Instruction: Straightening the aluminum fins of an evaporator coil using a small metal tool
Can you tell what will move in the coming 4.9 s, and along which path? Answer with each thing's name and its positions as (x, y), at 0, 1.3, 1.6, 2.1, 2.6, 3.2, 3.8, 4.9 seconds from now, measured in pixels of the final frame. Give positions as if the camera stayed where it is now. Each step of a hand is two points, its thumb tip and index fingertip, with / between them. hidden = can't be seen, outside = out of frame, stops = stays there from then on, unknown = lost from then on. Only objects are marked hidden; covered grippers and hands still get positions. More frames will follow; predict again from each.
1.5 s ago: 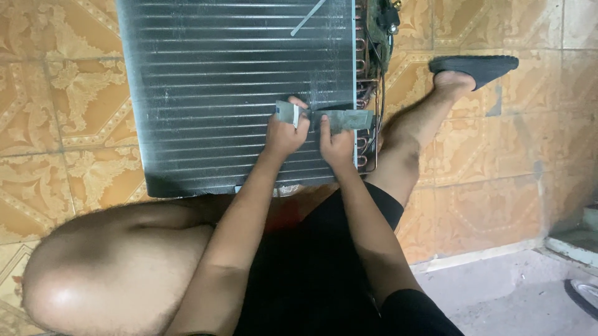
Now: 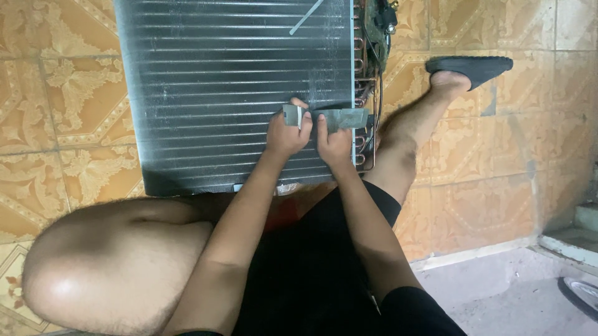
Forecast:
short metal blade with white label: (297, 116) (295, 116) (293, 112) (293, 109) (291, 108) (290, 103) (292, 98) (287, 88)
long gray metal strip: (340, 119) (348, 119) (341, 116) (337, 115) (334, 122) (341, 108) (335, 108) (338, 92)
left hand: (307, 116)/(306, 111) (300, 114)/(304, 110) (301, 112)/(304, 108) (301, 107)/(304, 112) (300, 107)/(301, 111) (299, 103)/(303, 106) (301, 100)/(304, 97) (294, 85)/(301, 86)
right hand: (319, 116)/(322, 142) (328, 116)/(325, 117) (320, 115)/(320, 123) (320, 114)/(317, 138) (313, 117)/(314, 130) (320, 106)/(320, 125) (315, 105)/(317, 122) (317, 92)/(317, 111)

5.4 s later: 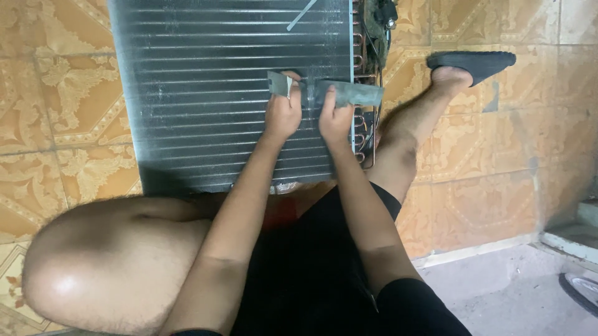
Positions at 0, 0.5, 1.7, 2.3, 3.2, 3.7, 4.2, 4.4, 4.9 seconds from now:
long gray metal strip: (348, 93) (345, 93) (338, 87) (339, 87) (336, 84) (335, 82) (336, 88) (346, 90) (341, 85)
right hand: (330, 92)/(323, 93) (327, 90)/(320, 97) (317, 88)/(317, 107) (318, 87)/(318, 105) (315, 88)/(318, 109) (317, 86)/(318, 104) (315, 88)/(311, 97) (329, 87)/(321, 88) (321, 83)/(316, 92)

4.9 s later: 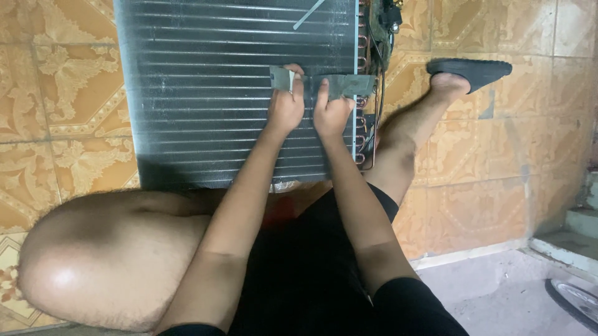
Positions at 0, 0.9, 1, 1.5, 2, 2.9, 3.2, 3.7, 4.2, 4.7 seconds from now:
short metal blade with white label: (288, 80) (287, 77) (287, 76) (288, 76) (286, 78) (275, 85) (276, 87) (275, 87) (276, 88) (283, 109)
long gray metal strip: (344, 86) (341, 83) (340, 84) (339, 82) (349, 90) (372, 173) (361, 297) (306, 318) (300, 308) (373, 104)
left hand: (296, 78)/(303, 77) (296, 75)/(302, 73) (295, 74)/(302, 76) (296, 76)/(302, 71) (295, 77)/(300, 71) (281, 79)/(290, 77) (283, 81)/(292, 81) (282, 81)/(291, 79) (280, 81)/(290, 81) (294, 105)/(300, 103)
right hand: (324, 83)/(319, 92) (321, 84)/(317, 100) (322, 84)/(317, 101) (318, 87)/(320, 98) (332, 87)/(324, 99) (397, 208)/(351, 206) (409, 181)/(363, 189) (377, 108)/(359, 126) (399, 127)/(376, 166) (380, 95)/(361, 114)

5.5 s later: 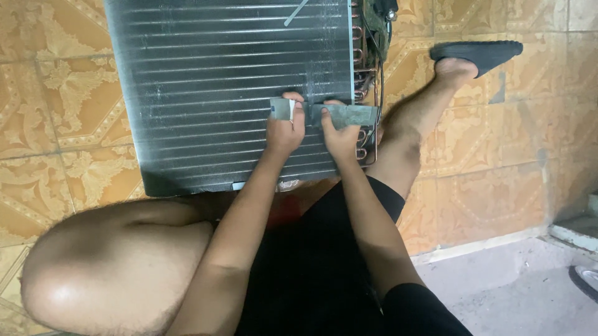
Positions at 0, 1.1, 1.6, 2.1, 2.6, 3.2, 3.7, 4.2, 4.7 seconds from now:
long gray metal strip: (344, 115) (340, 112) (337, 117) (342, 114) (348, 108) (342, 107) (340, 107) (339, 97) (349, 100)
right hand: (323, 112)/(326, 106) (320, 111)/(319, 105) (316, 118)/(314, 110) (321, 116)/(315, 108) (330, 103)/(325, 99) (322, 106)/(319, 99) (321, 105)/(318, 100) (317, 96)/(311, 106) (328, 95)/(323, 92)

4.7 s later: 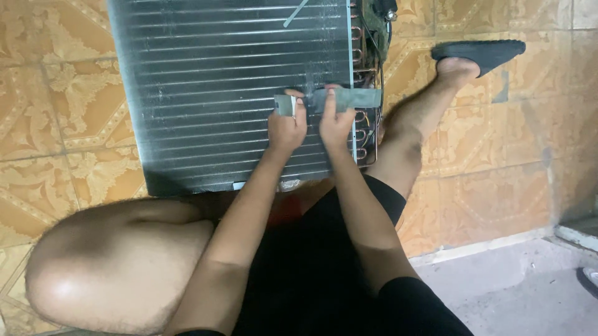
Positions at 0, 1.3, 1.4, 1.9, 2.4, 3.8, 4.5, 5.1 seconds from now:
short metal blade with white label: (291, 105) (281, 93) (282, 92) (283, 91) (286, 93) (281, 86) (278, 86) (276, 82)
long gray metal strip: (348, 99) (337, 94) (336, 94) (336, 94) (331, 97) (337, 82) (336, 83) (337, 78)
left hand: (296, 100)/(305, 102) (291, 91)/(297, 89) (291, 91)/(297, 90) (292, 88)/(298, 88) (295, 88)/(300, 94) (290, 83)/(296, 81) (289, 83)/(294, 81) (285, 78)/(291, 76)
right hand: (327, 94)/(322, 91) (318, 93)/(312, 89) (317, 93)/(311, 88) (317, 90)/(308, 96) (314, 93)/(303, 99) (321, 79)/(310, 79) (322, 76)/(311, 75) (319, 75)/(314, 69)

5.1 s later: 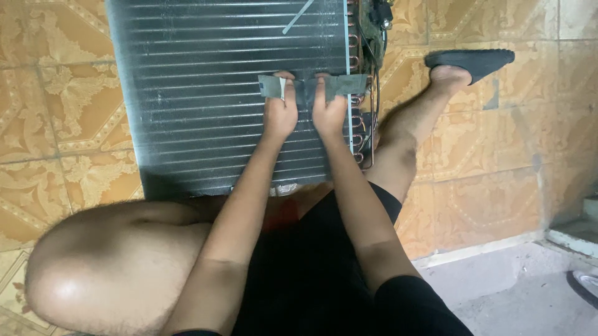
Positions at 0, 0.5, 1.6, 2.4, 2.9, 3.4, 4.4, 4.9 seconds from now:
short metal blade with white label: (278, 88) (278, 84) (280, 82) (279, 81) (281, 80) (277, 93) (288, 114) (289, 116)
long gray metal strip: (338, 85) (336, 84) (333, 90) (334, 82) (330, 77) (341, 88) (343, 119) (343, 118)
left hand: (288, 84)/(294, 82) (287, 81)/(294, 77) (289, 80)/(296, 75) (287, 77)/(295, 70) (289, 77)/(297, 69) (285, 85)/(292, 80) (299, 113)/(301, 112) (298, 113)/(303, 114)
right hand: (321, 81)/(316, 75) (319, 80)/(312, 79) (312, 85)/(305, 88) (315, 75)/(309, 86) (310, 68)/(302, 93) (326, 80)/(314, 81) (323, 117)/(319, 113) (323, 117)/(320, 112)

